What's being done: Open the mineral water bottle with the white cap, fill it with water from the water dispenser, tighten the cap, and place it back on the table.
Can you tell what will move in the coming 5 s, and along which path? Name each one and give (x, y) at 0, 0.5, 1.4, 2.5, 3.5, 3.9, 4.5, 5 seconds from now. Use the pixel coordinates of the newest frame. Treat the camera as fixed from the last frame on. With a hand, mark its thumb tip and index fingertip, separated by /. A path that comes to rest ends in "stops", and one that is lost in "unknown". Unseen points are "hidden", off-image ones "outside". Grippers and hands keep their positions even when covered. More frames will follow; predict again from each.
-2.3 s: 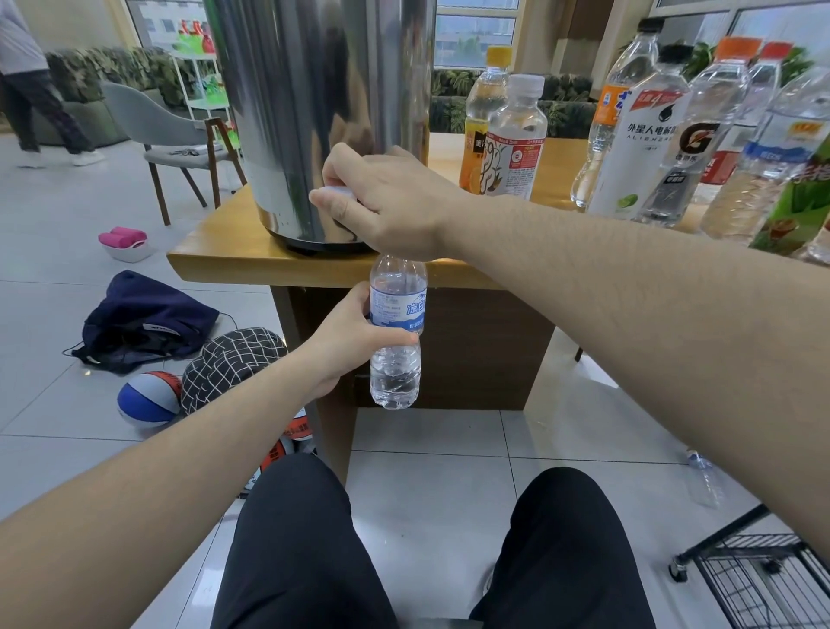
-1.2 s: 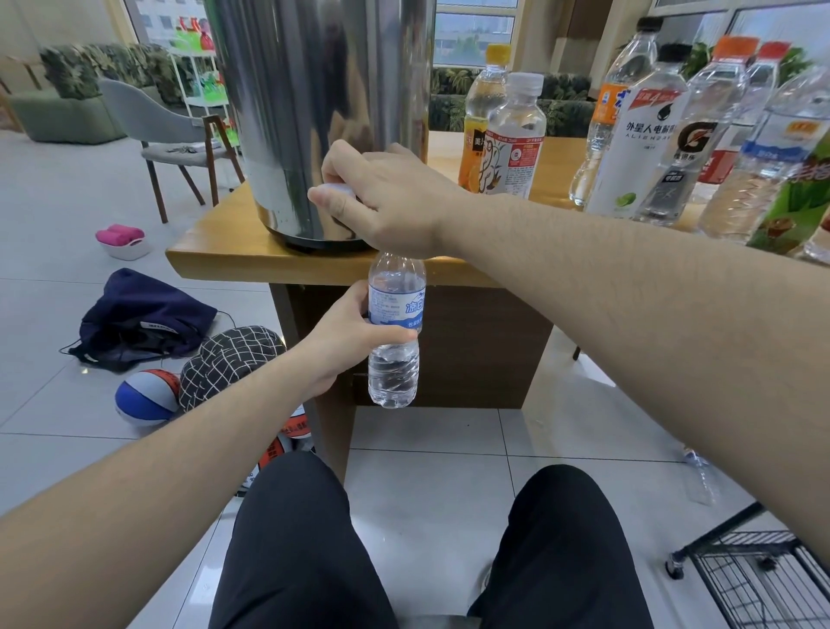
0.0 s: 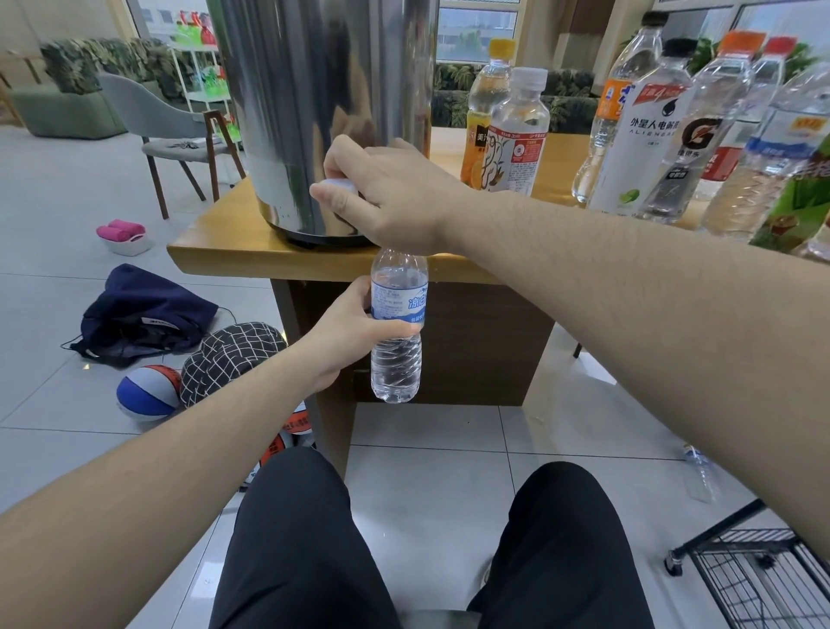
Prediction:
white bottle cap: (337, 185) (337, 186) (338, 185) (337, 185) (331, 175) (331, 169) (330, 164) (336, 133)
right hand: (320, 179)/(334, 180) (320, 180)/(333, 181) (319, 178)/(333, 181) (320, 181)/(335, 183) (310, 177)/(328, 158) (313, 166)/(330, 151) (311, 160)/(327, 145) (315, 123)/(333, 137)

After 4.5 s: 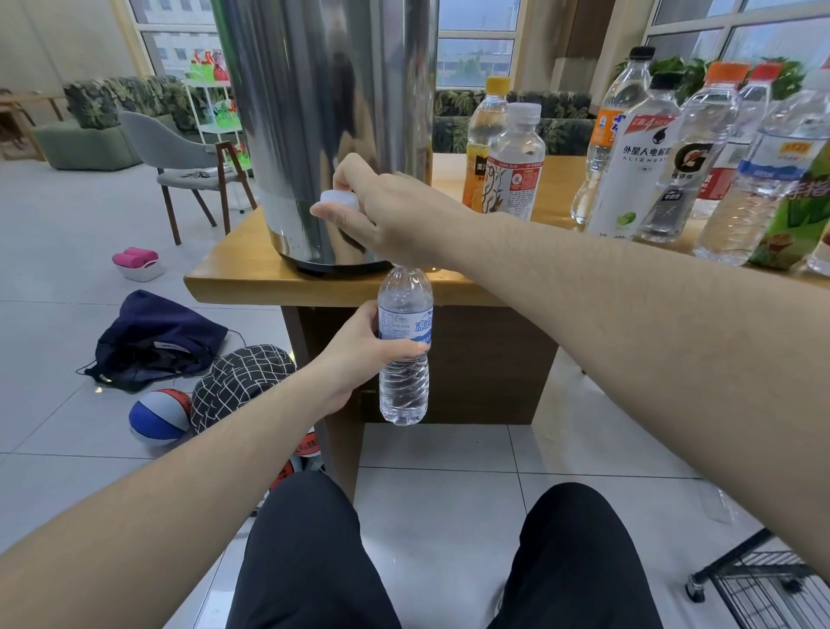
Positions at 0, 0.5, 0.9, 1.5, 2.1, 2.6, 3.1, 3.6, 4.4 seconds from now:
clear water bottle with blue label: (405, 345) (404, 345) (404, 345) (435, 364) (532, 376) (620, 375) (708, 374) (826, 335) outside
white bottle cap: (338, 201) (344, 173) (374, 126) (481, 208) (597, 297) (711, 276) outside outside outside
left hand: (428, 347)/(401, 306) (427, 348)/(401, 307) (428, 349)/(402, 307) (460, 373)/(437, 326) (558, 393)/(549, 334) (650, 395)/(647, 330) (744, 391)/(733, 333) outside outside
right hand: (320, 199)/(336, 184) (325, 166)/(341, 176) (369, 96)/(360, 146) (472, 253)/(475, 253) (557, 299)/(593, 304) (665, 279)/(704, 297) (769, 258)/(824, 281) outside outside

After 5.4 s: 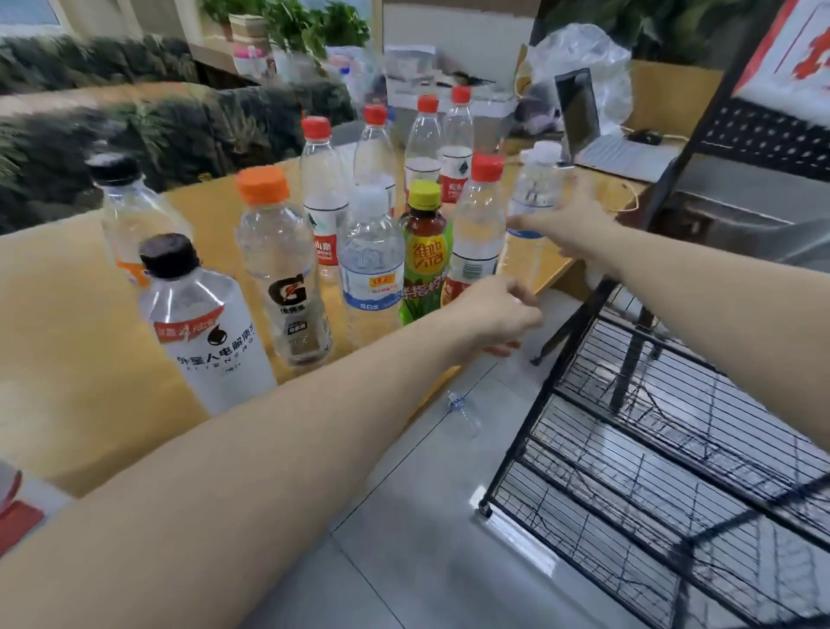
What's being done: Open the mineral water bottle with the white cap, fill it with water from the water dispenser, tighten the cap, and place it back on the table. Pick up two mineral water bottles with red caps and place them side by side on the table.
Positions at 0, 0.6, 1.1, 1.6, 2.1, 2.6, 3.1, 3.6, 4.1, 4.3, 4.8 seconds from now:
water bottle with red-and-white label: (327, 208) (327, 208) (327, 208) (334, 195) (312, 80) outside (117, 71) (196, 354) (261, 391) (269, 391) (266, 385)
water bottle with red-and-white label: (375, 162) (375, 162) (375, 162) (379, 163) (370, 86) outside outside (297, 249) (333, 341) (341, 344) (343, 337)
left hand: (540, 312)/(533, 302) (538, 102)/(532, 108) (368, 107)/(340, 66) (333, 136)/(333, 122) outside outside unknown
right hand: (508, 219)/(562, 174) (532, 90)/(548, 87) (412, 98)/(413, 81) (380, 121)/(378, 109) (372, 28)/(382, 8) outside outside (221, 72)/(261, 4) (298, 245)/(315, 212) (311, 253)/(324, 218) (310, 171)/(347, 147)

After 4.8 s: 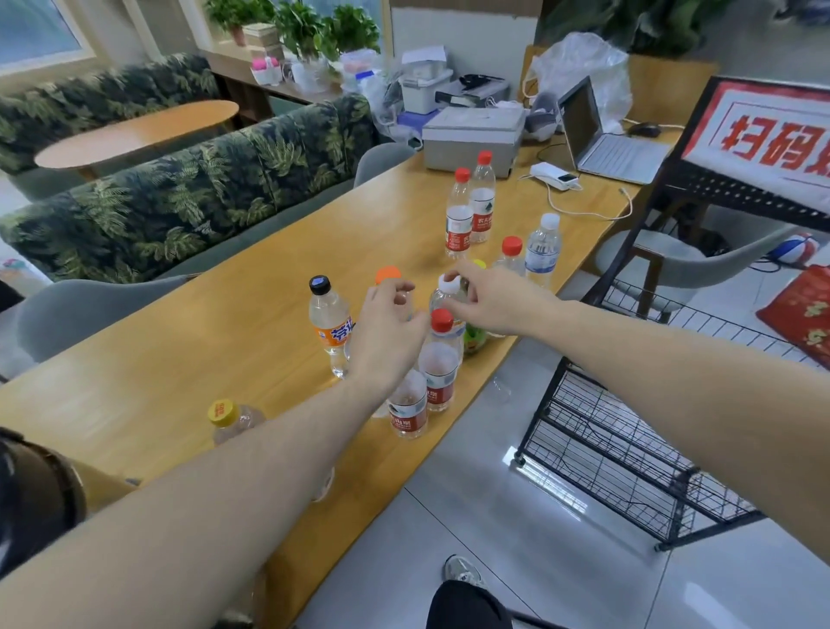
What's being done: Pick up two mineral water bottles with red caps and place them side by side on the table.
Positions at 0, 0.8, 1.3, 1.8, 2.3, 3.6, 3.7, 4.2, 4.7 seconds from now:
water bottle with red-and-white label: (458, 218) (458, 218) (462, 213) (431, 197) (349, 210) (356, 413) (367, 415) (369, 420) (374, 418)
water bottle with red-and-white label: (481, 201) (481, 201) (480, 206) (450, 186) (391, 170) (436, 342) (443, 359) (451, 415) (450, 432)
red bottle cap: (485, 157) (485, 157) (485, 163) (464, 143) (406, 137) (428, 253) (440, 285) (446, 356) (448, 375)
left hand: (422, 305)/(415, 281) (473, 176)/(465, 152) (464, 190)/(463, 179) (427, 163)/(423, 150) (338, 163)/(323, 131) (344, 394)/(361, 371) (341, 401)/(359, 386) (340, 398)/(362, 376) (355, 407)/(366, 359)
right hand: (439, 300)/(447, 276) (507, 166)/(506, 137) (484, 171)/(486, 158) (458, 146)/(456, 131) (398, 149)/(397, 117) (409, 265)/(412, 233) (418, 296)/(419, 262) (432, 361)/(430, 335) (429, 384)/(420, 355)

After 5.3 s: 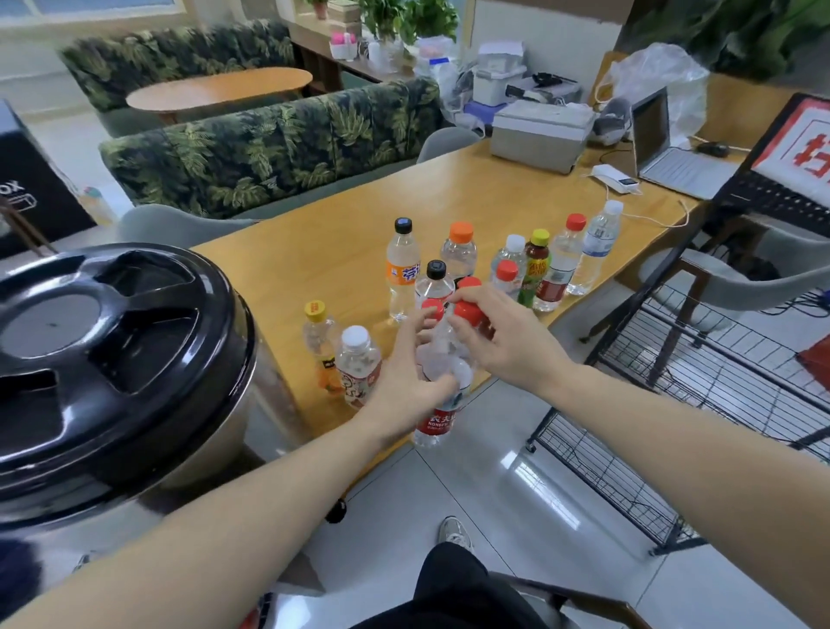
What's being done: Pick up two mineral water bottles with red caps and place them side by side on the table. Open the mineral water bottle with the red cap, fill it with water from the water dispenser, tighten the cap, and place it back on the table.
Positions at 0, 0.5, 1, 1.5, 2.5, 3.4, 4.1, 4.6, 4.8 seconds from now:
water bottle with red-and-white label: (442, 383) (401, 408) (431, 411) (471, 416) (455, 464) (369, 566) (358, 553) stops
red bottle cap: (468, 313) (458, 357) (479, 365) (512, 371) (474, 437) (376, 515) (307, 528) (301, 578) (315, 592)
left hand: (458, 372)/(445, 313) (436, 418)/(417, 364) (462, 420)/(449, 368) (495, 429)/(482, 383) (471, 475)/(458, 442) (387, 550)/(344, 532) (377, 538)/(333, 514) stops
right hand: (451, 318)/(450, 298) (429, 347)/(474, 376) (456, 364)/(490, 365) (494, 365)/(525, 376) (468, 444)/(472, 431) (375, 527)/(370, 511) (295, 528)/(298, 527) (300, 594)/(296, 573) (312, 613)/(305, 587)

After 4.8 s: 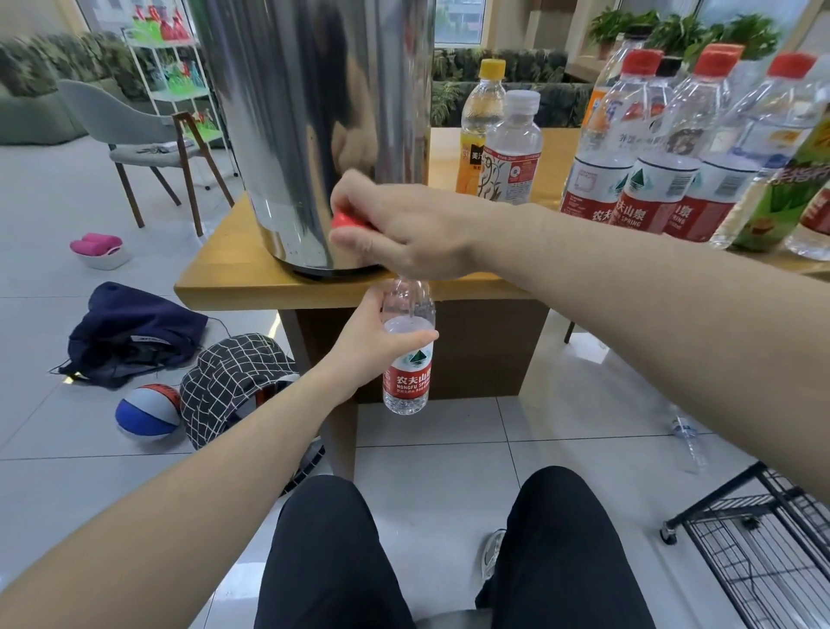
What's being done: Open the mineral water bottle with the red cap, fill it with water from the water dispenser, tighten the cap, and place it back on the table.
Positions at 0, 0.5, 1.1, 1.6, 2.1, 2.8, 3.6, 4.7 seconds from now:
red bottle cap: (348, 223) (353, 238) stops
right hand: (333, 231)/(342, 216) (335, 251)/(335, 222) stops

